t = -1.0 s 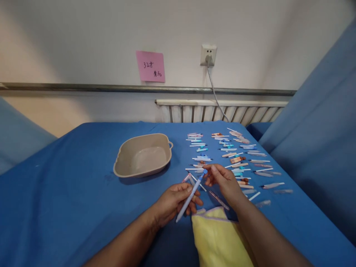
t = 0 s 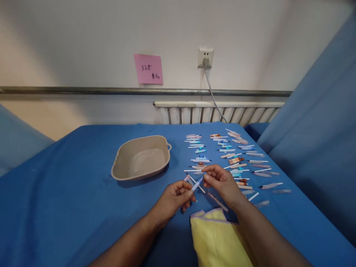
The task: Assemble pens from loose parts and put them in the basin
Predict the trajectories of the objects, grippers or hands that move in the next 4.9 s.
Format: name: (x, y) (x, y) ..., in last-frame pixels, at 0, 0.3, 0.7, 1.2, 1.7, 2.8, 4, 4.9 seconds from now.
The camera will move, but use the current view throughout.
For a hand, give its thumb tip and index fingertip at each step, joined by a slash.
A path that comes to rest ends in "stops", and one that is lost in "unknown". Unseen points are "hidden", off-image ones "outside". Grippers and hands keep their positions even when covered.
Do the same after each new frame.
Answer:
light blue pen with darker blue top: (191, 193) (190, 191) (191, 193) (193, 190) (189, 190) (145, 153) (149, 158) hidden
left hand: (195, 192)/(194, 191) (195, 194)/(193, 192) (196, 196)/(195, 196) (197, 193)/(196, 195) (194, 187)/(194, 192) (149, 151)/(148, 148) (151, 157)/(151, 154) unknown
right hand: (203, 175)/(204, 174) (203, 178)/(204, 178) (203, 178)/(212, 187) (209, 172)/(212, 186) (212, 166)/(204, 173) (206, 172)/(200, 178) (204, 176)/(199, 181) (204, 176)/(200, 181)

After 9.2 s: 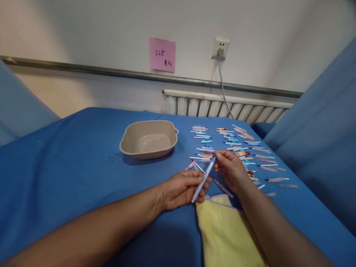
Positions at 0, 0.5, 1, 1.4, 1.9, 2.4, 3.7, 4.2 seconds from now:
light blue pen with darker blue top: (204, 179) (205, 174) (206, 171) (207, 171) (208, 170) (207, 170) (196, 168) (196, 165)
left hand: (206, 178)/(210, 180) (205, 175)/(209, 178) (203, 171)/(203, 181) (205, 171)/(204, 181) (207, 174)/(204, 181) (206, 174)/(205, 180) (194, 154)/(197, 158) (193, 152)/(198, 152)
right hand: (216, 154)/(214, 154) (216, 156)/(210, 152) (210, 161)/(210, 163) (211, 159)/(210, 162) (215, 154)/(211, 160) (212, 158)/(205, 158) (194, 172)/(194, 177) (195, 170)/(192, 176)

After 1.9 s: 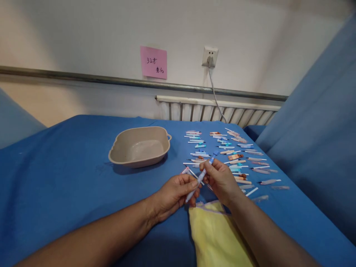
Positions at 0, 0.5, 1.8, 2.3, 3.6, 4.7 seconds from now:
light blue pen with darker blue top: (201, 178) (200, 178) (188, 176) (187, 173) (191, 171) (191, 173)
left hand: (199, 182)/(197, 189) (199, 182)/(198, 188) (186, 162)/(189, 166) (184, 160)/(190, 160) (187, 169)/(189, 162) (190, 174)/(187, 152)
right hand: (207, 161)/(204, 167) (204, 165)/(198, 166) (185, 181)/(187, 186) (187, 179)/(184, 185) (190, 176)/(189, 173) (191, 176)/(186, 178)

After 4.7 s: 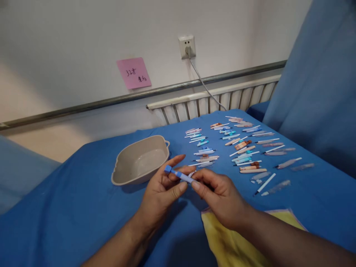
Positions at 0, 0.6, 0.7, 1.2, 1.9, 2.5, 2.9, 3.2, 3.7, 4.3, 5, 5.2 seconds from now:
left hand: (189, 184)/(182, 159) (187, 179)/(182, 162) (187, 180)/(184, 162) (188, 180)/(182, 162) (187, 178)/(186, 175) (183, 177)/(182, 172) (182, 180)/(186, 179) (188, 181)/(188, 173) (185, 179)/(187, 173) (187, 181)/(191, 170) (189, 187)/(193, 172) (189, 183)/(191, 173)
right hand: (193, 184)/(188, 187) (192, 186)/(190, 191) (191, 184)/(193, 190) (192, 181)/(191, 189) (191, 182)/(193, 192) (191, 183)/(193, 192) (191, 186)/(191, 195) (191, 184)/(194, 190) (192, 183)/(194, 191) (192, 181)/(195, 190) (191, 182)/(192, 191) (196, 180)/(191, 186)

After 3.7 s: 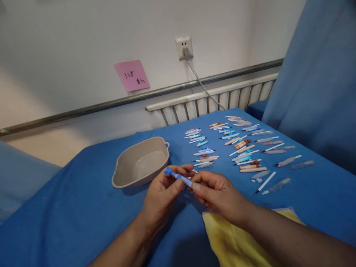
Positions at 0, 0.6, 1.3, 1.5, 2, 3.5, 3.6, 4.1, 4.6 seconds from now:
left hand: (185, 180)/(187, 174) (187, 182)/(190, 171) (189, 188)/(193, 173) (189, 185)/(190, 174) (189, 183)/(190, 178) (188, 182)/(190, 179) (189, 182)/(190, 180) (187, 187)/(193, 174) (189, 198)/(190, 174)
right hand: (191, 184)/(194, 192) (192, 183)/(195, 191) (191, 184)/(193, 192) (196, 181)/(191, 187) (191, 186)/(198, 187) (193, 191)/(195, 191) (194, 192)/(196, 192) (196, 191)/(198, 192) (195, 197)/(194, 196)

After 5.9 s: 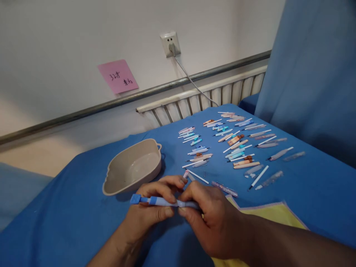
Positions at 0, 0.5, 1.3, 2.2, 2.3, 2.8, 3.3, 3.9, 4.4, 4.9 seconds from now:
light blue pen with darker blue top: (174, 203) (175, 200) (178, 196) (178, 193) (177, 192) (174, 192) (177, 191) (180, 191) (179, 186) (176, 181)
left hand: (174, 213)/(171, 204) (183, 227)/(178, 194) (176, 199)/(179, 193) (178, 195)/(179, 189) (178, 195)/(179, 188) (167, 188)/(168, 182) (166, 186)/(172, 173) (170, 187)/(174, 182) (180, 187)/(180, 175) (178, 180)/(180, 183)
right hand: (186, 213)/(181, 208) (188, 209)/(182, 203) (187, 204)/(187, 202) (187, 202)/(181, 193) (187, 201)/(173, 186) (186, 201)/(172, 194) (187, 199)/(170, 192) (187, 198)/(174, 194) (184, 194)/(177, 183) (180, 192)/(180, 180)

